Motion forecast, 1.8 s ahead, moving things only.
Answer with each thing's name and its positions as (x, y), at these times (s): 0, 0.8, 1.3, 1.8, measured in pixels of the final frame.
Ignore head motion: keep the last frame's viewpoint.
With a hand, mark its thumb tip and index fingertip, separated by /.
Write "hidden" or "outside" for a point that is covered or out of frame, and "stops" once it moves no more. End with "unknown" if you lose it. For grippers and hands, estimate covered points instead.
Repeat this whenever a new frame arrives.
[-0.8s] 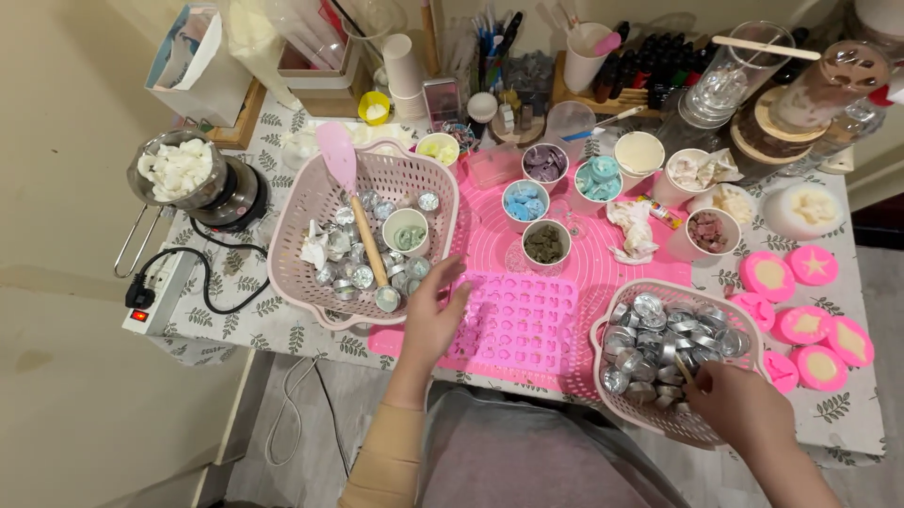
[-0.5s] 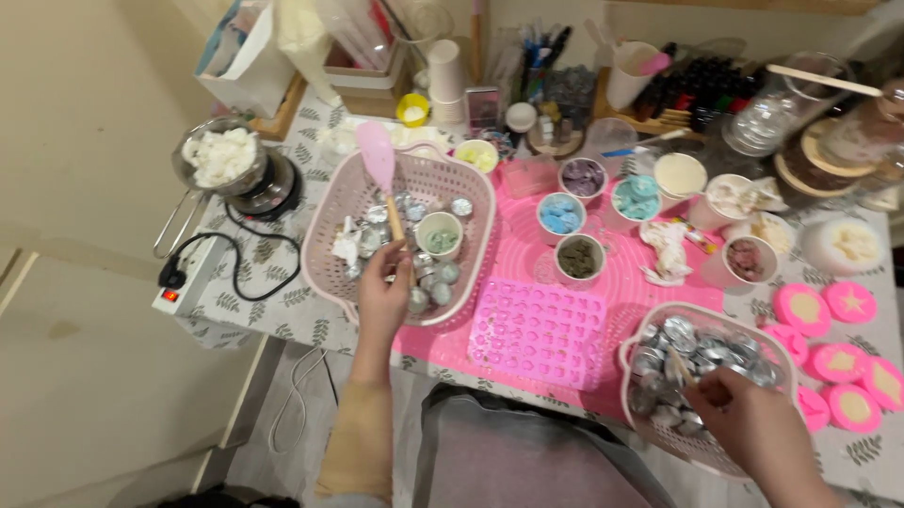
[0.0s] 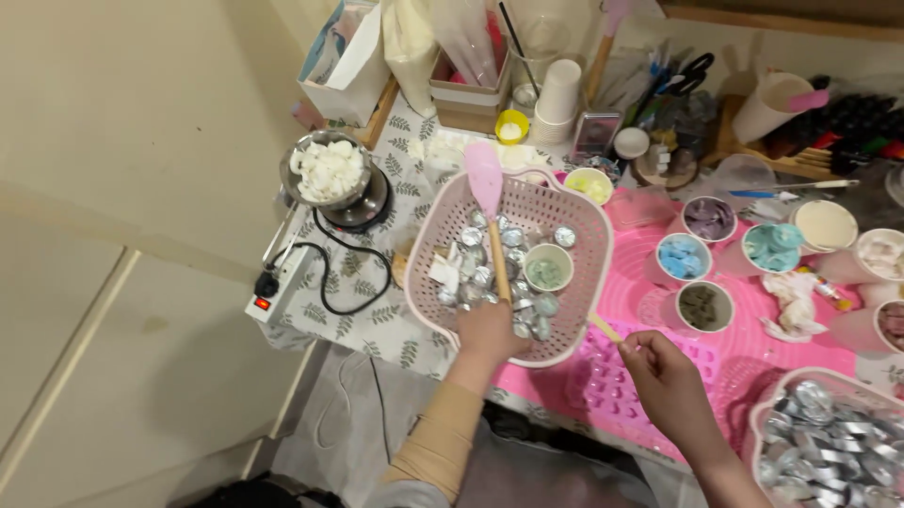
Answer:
small wooden stick: (606, 330) (525, 280) (496, 277) (487, 279)
small metal tealight cup with pale green wax: (520, 330) (488, 268) (462, 257) (459, 246)
left hand: (528, 348)/(504, 318) (503, 292)/(499, 252) (484, 277)/(473, 252) (474, 269)/(474, 248)
right hand: (623, 351)/(622, 353) (518, 292)/(512, 299) (511, 288)/(504, 304) (501, 286)/(488, 305)

